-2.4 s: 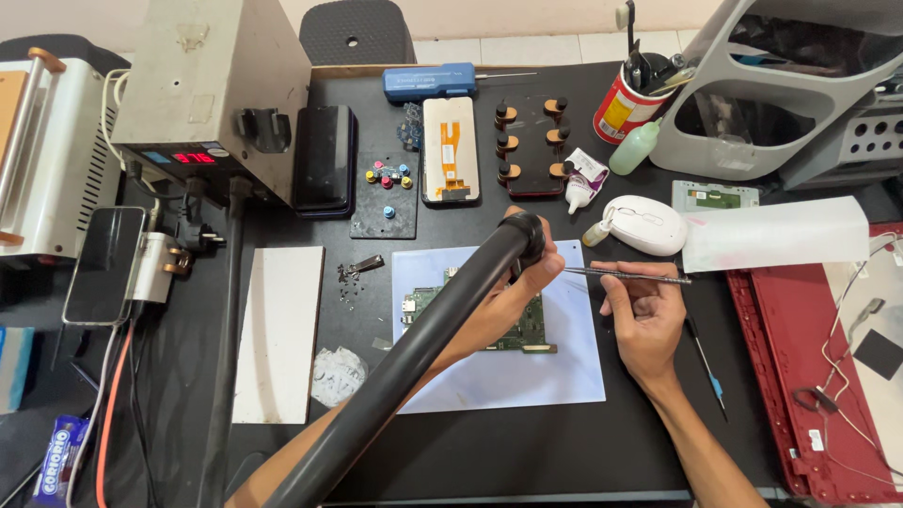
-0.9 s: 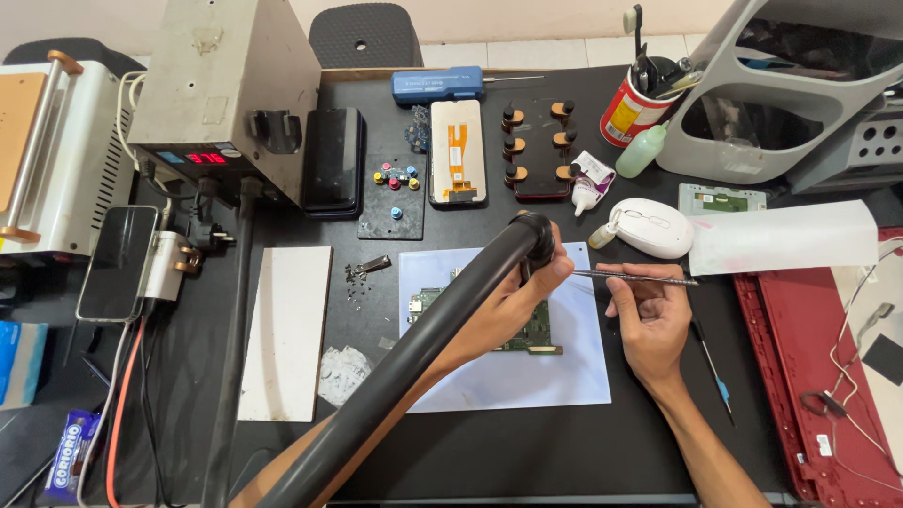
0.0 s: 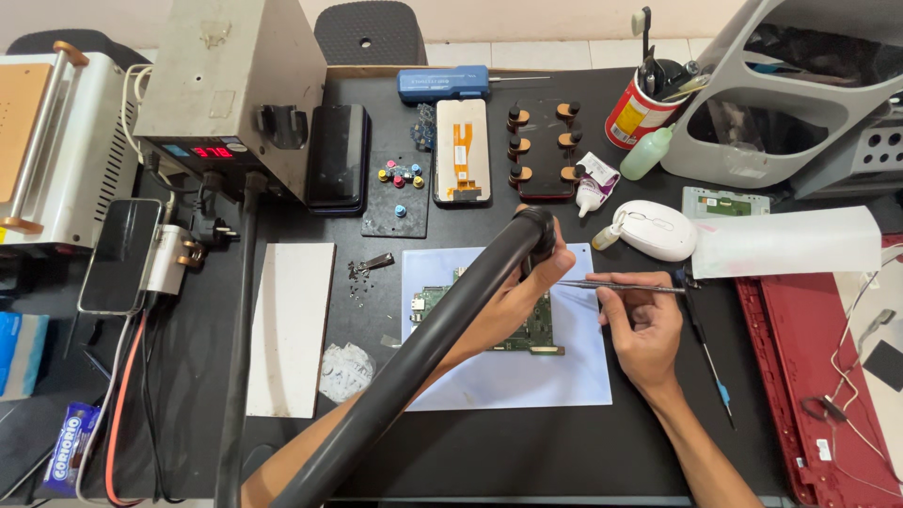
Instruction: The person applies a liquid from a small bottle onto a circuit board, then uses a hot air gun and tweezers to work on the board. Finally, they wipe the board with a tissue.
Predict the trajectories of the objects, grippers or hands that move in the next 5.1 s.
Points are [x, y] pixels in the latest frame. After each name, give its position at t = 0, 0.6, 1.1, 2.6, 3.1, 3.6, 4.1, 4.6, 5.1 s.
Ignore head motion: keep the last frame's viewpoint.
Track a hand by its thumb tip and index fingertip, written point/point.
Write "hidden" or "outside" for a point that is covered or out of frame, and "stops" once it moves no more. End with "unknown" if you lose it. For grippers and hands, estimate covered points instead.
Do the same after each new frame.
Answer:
black hot air gun with hose: [535, 240] [534, 231] [532, 231] [453, 202] [458, 203] [422, 203] [494, 223] [514, 237] [513, 239]
metal tweezers: [622, 286] [598, 292] [598, 293] [651, 255] [669, 264] [671, 270] [603, 286] [596, 289] [595, 292]
left hand: [576, 257]/[564, 255] [570, 253]/[555, 254] [565, 252]/[554, 258] [468, 185]/[470, 183] [479, 184]/[480, 190] [416, 159]/[428, 165] [515, 228]/[518, 219] [539, 252]/[540, 244] [540, 252]/[539, 247]
right hand: [602, 294]/[618, 281] [577, 303]/[586, 288] [577, 302]/[587, 289] [632, 262]/[647, 247] [652, 267]/[668, 253] [654, 268]/[672, 260] [584, 297]/[594, 280] [576, 301]/[585, 284] [572, 304]/[581, 285]

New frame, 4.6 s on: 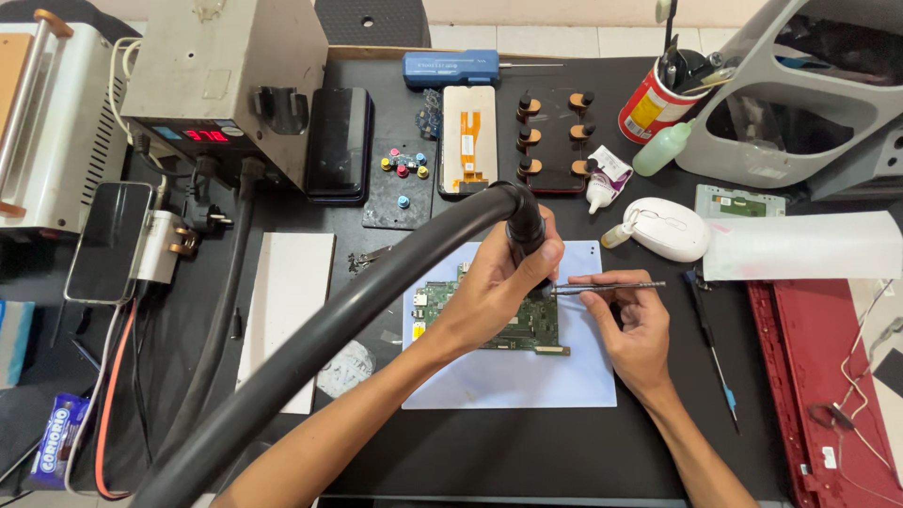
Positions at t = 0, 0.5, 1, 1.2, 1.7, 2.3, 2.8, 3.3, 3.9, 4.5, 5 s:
metal tweezers: [607, 286] [606, 289] [605, 290] [607, 288] [637, 283] [636, 283] [604, 284] [605, 285] [604, 286] [627, 278] [609, 286]
left hand: [555, 249]/[555, 240] [556, 249]/[553, 243] [559, 254]/[558, 243] [560, 255]/[559, 243] [575, 256]/[562, 252] [584, 260]/[568, 251] [574, 253]/[565, 248] [576, 259]/[568, 252] [568, 252]/[558, 250] stops
right hand: [585, 298]/[595, 280] [581, 301]/[592, 281] [583, 300]/[591, 283] [585, 297]/[596, 280] [611, 289]/[630, 274] [613, 290]/[632, 274] [579, 294]/[593, 276] [579, 295]/[593, 279] [581, 295]/[593, 280] [606, 284]/[626, 271] [583, 295]/[599, 278]

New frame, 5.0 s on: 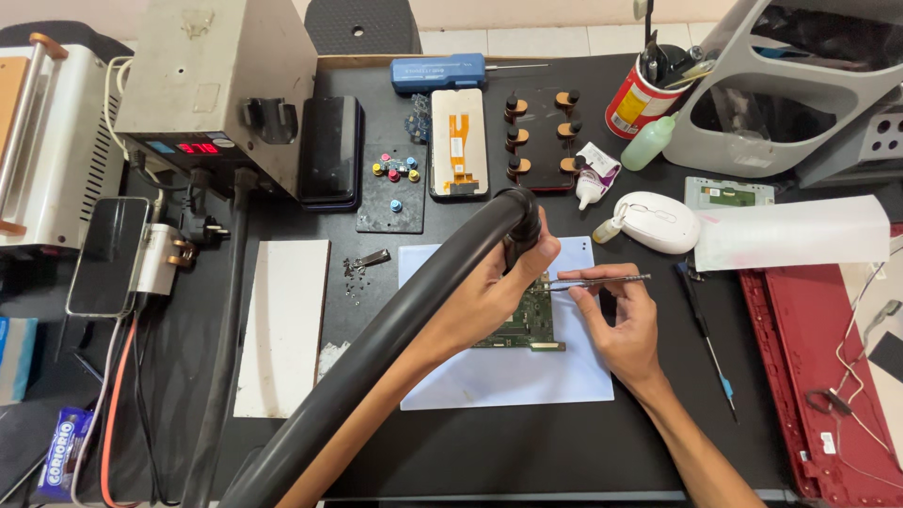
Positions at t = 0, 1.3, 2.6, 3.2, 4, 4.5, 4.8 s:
black hot air gun with hose: [522, 227] [519, 230] [460, 207] [463, 213] [333, 140] [246, 85] [254, 81]
metal tweezers: [598, 281] [593, 282] [642, 245] [641, 270] [592, 276] [561, 280] [557, 283]
left hand: [553, 246]/[546, 246] [549, 247]/[548, 235] [478, 196]/[478, 188] [485, 203]/[485, 199] [331, 162]/[334, 131] [226, 179]/[247, 135] [253, 175]/[275, 139]
right hand: [573, 292]/[587, 274] [570, 292]/[581, 278] [624, 251]/[637, 237] [616, 276]/[634, 262] [567, 276]/[588, 267] [540, 282]/[557, 272] [536, 288]/[553, 274]

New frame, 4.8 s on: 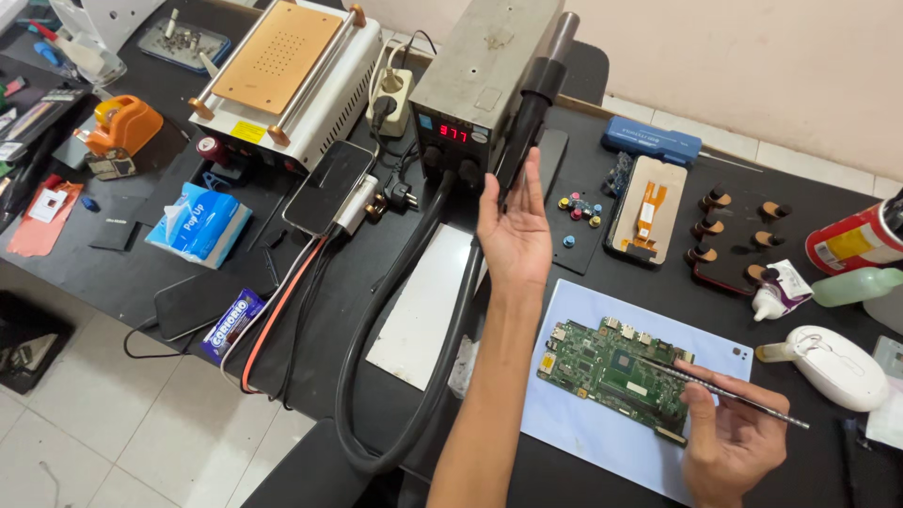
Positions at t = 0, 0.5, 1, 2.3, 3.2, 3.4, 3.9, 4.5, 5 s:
black hot air gun with hose: [535, 103] [528, 135] stops
metal tweezers: [725, 392] [737, 389] [733, 387] [482, 413] [673, 394] [721, 396] [823, 399] [762, 389] [777, 406]
left hand: [482, 175]/[510, 152] [473, 216]/[506, 211] [485, 287]/[525, 288] [344, 313]/[335, 284] [498, 223]/[473, 197] [496, 224]/[479, 193] [488, 228]/[480, 194] [492, 229]/[472, 194] [542, 279]/[532, 225]
right hand: [697, 386]/[723, 381] [710, 382]/[731, 383] [706, 384]/[715, 379] [470, 427]/[441, 400] [627, 393]/[628, 361] [701, 380]/[710, 354] [808, 395]/[809, 374] [772, 409]/[763, 383] [784, 426]/[800, 392]

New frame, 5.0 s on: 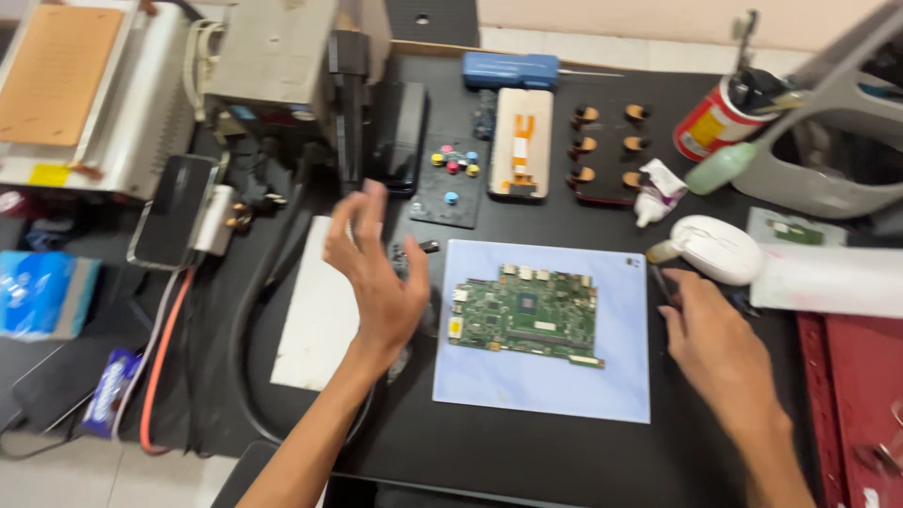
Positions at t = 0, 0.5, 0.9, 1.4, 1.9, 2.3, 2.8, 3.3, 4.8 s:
metal tweezers: [667, 289] [666, 311] stops
white tissue: hidden hidden hidden hidden hidden hidden outside outside [247, 332]
blue tissue pack: [42, 295] [42, 295] [42, 295] [42, 295] [42, 295] [42, 295] [59, 282] [78, 266] [48, 317]
left hand: [409, 241]/[370, 190] [494, 326]/[485, 261] [498, 344]/[483, 265] [503, 334]/[483, 262] [296, 266]/[284, 254] outside outside [22, 297]/outside [77, 257]/[58, 238]
right hand: [665, 307]/[672, 274] [679, 318]/[683, 295] [669, 318]/[675, 294] [615, 337]/[614, 316] [457, 347]/[442, 341] [18, 336]/outside outside outside [284, 286]/[284, 294]

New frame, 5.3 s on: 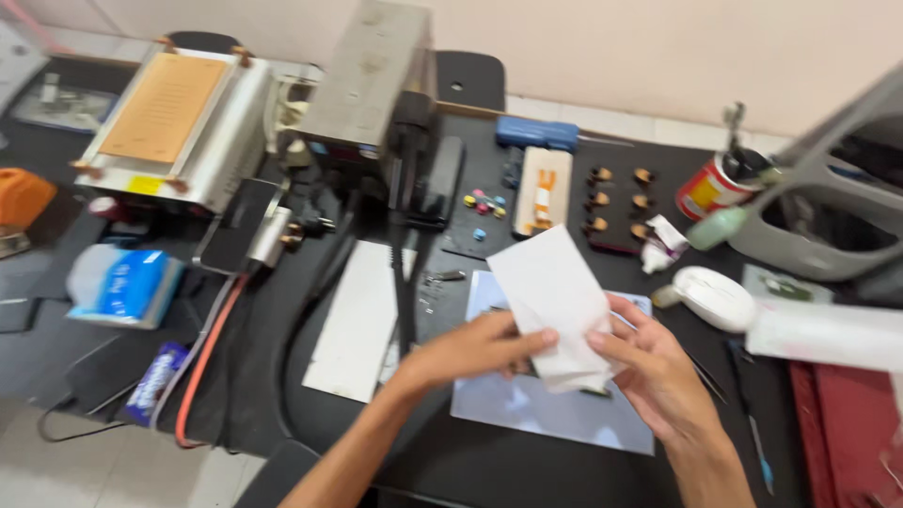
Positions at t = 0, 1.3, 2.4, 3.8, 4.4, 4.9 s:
white tissue: [553, 303] [592, 341] [603, 344] [605, 364] [580, 347] [573, 323]
small pale green bottle: [717, 227] [717, 227] [717, 227] [717, 227] [771, 223] [709, 342]
left hand: [551, 344]/[552, 336] [577, 330]/[580, 315] [561, 315]/[596, 336] [593, 368]/[599, 359] [581, 355]/[604, 328] [564, 346]/[588, 292]
right hand: [595, 334]/[588, 300] [640, 341]/[634, 334] [656, 362]/[629, 356] [680, 362]/[669, 345] [760, 226]/[801, 225] [697, 370]/[705, 328]

